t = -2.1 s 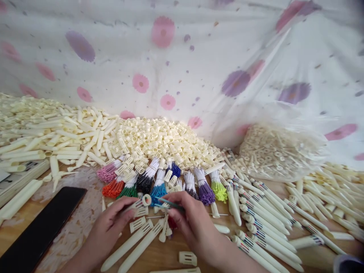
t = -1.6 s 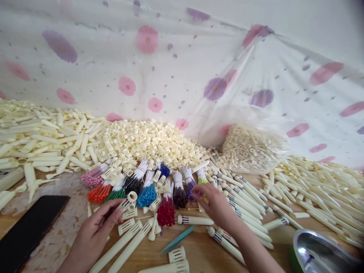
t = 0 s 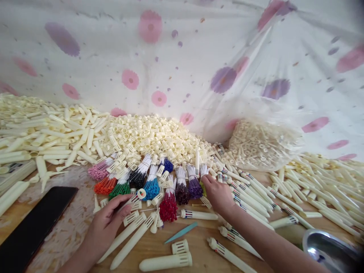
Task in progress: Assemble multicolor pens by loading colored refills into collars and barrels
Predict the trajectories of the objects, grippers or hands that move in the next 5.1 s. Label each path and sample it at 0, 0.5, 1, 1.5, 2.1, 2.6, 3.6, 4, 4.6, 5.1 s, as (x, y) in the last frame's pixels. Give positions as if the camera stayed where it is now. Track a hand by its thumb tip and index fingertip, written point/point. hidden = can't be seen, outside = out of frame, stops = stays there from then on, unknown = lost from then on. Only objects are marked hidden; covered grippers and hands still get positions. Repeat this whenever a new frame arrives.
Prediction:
cream pen barrel with slotted collar: (131, 202) (133, 203) (133, 203) (133, 206) (134, 210) (132, 210) (131, 210) (132, 212) (131, 218) (132, 223)
yellow-tipped refill: hidden (200, 204) (192, 192) (157, 187) (160, 188) (158, 187) (144, 197) (144, 199) (140, 208) (145, 216)
left hand: (132, 203)/(133, 197) (134, 206)/(135, 199) (133, 205)/(135, 199) (134, 206)/(137, 203) (135, 208)/(138, 204) (131, 208)/(136, 205) (135, 206)/(139, 204) (136, 208)/(139, 206) (134, 214)/(140, 213) (134, 220)/(139, 225)
right hand: (210, 185)/(203, 185) (209, 194)/(202, 198) (196, 190)/(194, 192) (170, 182)/(172, 182) (172, 177)/(176, 176) (169, 179)/(171, 178) (146, 193)/(147, 199) (144, 198)/(149, 203) (144, 205)/(151, 216) (151, 213)/(145, 222)

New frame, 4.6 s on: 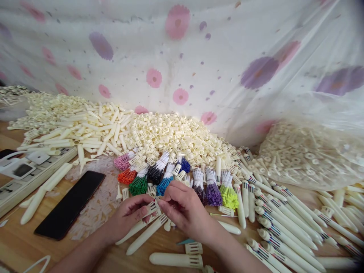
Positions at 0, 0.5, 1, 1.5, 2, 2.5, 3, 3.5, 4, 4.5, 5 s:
cream pen barrel with slotted collar: (148, 211) (149, 216) (149, 221) (150, 223) (141, 206) (126, 184) (116, 201) (120, 201) (128, 214) (131, 216) (134, 212)
yellow-tipped refill: (156, 202) (161, 212) hidden hidden hidden hidden hidden hidden hidden hidden hidden
cream pen top cap with stem: (168, 225) (168, 225) (168, 225) (168, 225) (168, 225) (168, 225) (168, 225) (163, 224) (152, 220) (135, 220) (146, 203)
left hand: (151, 208)/(156, 207) (150, 214)/(155, 219) (156, 216)/(158, 219) (157, 217)/(160, 221) (145, 211)/(140, 204) (133, 177)/(127, 173) (127, 203)/(120, 194) (126, 201)/(123, 195) (129, 217)/(127, 212) (134, 218)/(130, 213) (131, 218)/(138, 208)
right hand: (161, 201)/(167, 213) (167, 210)/(161, 218) (172, 213)/(168, 225) (175, 228)/(169, 228) (180, 199)/(176, 198) (175, 208)/(187, 218) (168, 227)/(163, 225) (172, 225)/(168, 224) (159, 235)/(155, 209) (135, 237)/(132, 222) (151, 201)/(153, 210)

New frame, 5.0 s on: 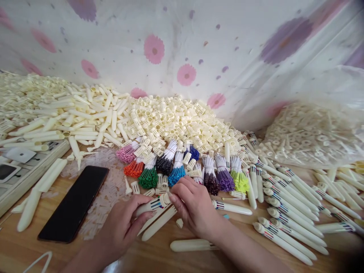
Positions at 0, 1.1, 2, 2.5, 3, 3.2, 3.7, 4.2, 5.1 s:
cream pen barrel with slotted collar: (149, 207) (160, 202) (159, 195) (160, 197) (172, 213) (166, 211) (166, 214) (168, 216) (170, 218)
cream pen top cap with stem: (166, 199) (168, 180) (171, 172) (169, 172) (184, 189) (176, 183) (177, 186) (179, 186) (183, 191)
left hand: (147, 213)/(153, 203) (172, 197)/(161, 198) (156, 203)/(163, 192) (154, 207)/(157, 202) (166, 221)/(170, 230) (160, 219)/(168, 230) (158, 217)/(163, 236) (165, 221)/(160, 241) (167, 222)/(164, 241)
right hand: (170, 196)/(172, 205) (176, 171)/(171, 182) (169, 177)/(157, 179) (170, 181)/(155, 180) (195, 177)/(172, 196) (186, 182)/(163, 186) (187, 187)/(166, 175) (191, 183)/(169, 182) (187, 180)/(171, 180)

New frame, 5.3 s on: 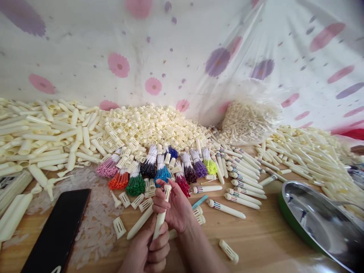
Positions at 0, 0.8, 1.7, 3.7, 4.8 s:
cream pen barrel with slotted collar: (173, 234) (173, 234) (173, 234) (173, 234) (159, 240)
left hand: (159, 219)/(159, 235) (157, 217)/(157, 236) (158, 212)/(160, 232) (100, 242)/(108, 220) (160, 234)/(170, 212)
right hand: (168, 177)/(160, 182) (174, 176)/(155, 177) (166, 182)/(162, 188) (208, 250)/(199, 234) (191, 211)/(189, 205)

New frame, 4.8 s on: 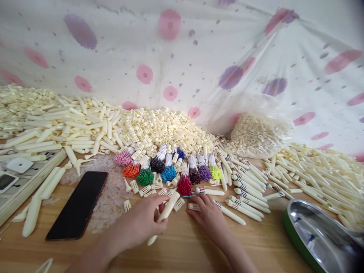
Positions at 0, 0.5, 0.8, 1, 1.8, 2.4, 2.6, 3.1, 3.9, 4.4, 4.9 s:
cream pen barrel with slotted collar: (164, 216) (139, 190) (112, 177) (109, 175) (112, 173) (133, 180) (135, 180) (135, 180) (131, 179) stops
pink-tipped refill: hidden hidden hidden hidden (118, 157) (154, 176) (148, 181) (144, 185) (142, 178) stops
cream slotted collar: (194, 206) (190, 213) (187, 219) (185, 223) stops
left hand: (163, 218)/(173, 202) (149, 181)/(153, 179) (111, 164)/(116, 168) (106, 166)/(113, 168) (112, 161)/(119, 162) (139, 185)/(135, 184) (140, 186)/(135, 185) (141, 188)/(134, 184) (142, 184)/(138, 182) stops
right hand: (192, 208)/(190, 203) (172, 197)/(171, 201) (136, 166)/(140, 170) (128, 156)/(126, 156) (114, 171)/(112, 174) (169, 180)/(168, 179) (156, 189)/(152, 190) (151, 192)/(146, 192) (143, 178)/(144, 184) (144, 176)/(146, 183) (143, 174)/(144, 184)

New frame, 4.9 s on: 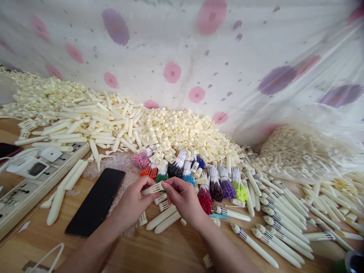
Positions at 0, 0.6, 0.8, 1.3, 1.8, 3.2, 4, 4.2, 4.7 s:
cream pen barrel with slotted collar: (151, 190) (155, 197) (154, 195) (125, 171) (130, 185) (155, 188) (155, 189) (157, 192) (156, 195)
pink-tipped refill: (162, 184) (165, 194) (158, 194) hidden hidden hidden hidden hidden hidden
orange-tipped refill: hidden hidden hidden hidden hidden (173, 179) (165, 182) (166, 184) (166, 187)
left hand: (158, 191)/(157, 190) (163, 202)/(162, 199) (163, 197)/(158, 196) (137, 164)/(132, 168) (143, 169)/(142, 172) (159, 190)/(156, 191) (162, 191)/(157, 194) (164, 194)/(158, 198) (165, 196)/(158, 200)
right hand: (163, 183)/(162, 193) (165, 195)/(166, 201) (167, 204)/(161, 200) (155, 174)/(147, 172) (147, 174)/(147, 175) (180, 174)/(182, 174) (167, 183)/(171, 186) (168, 183)/(172, 191) (167, 188)/(165, 196)

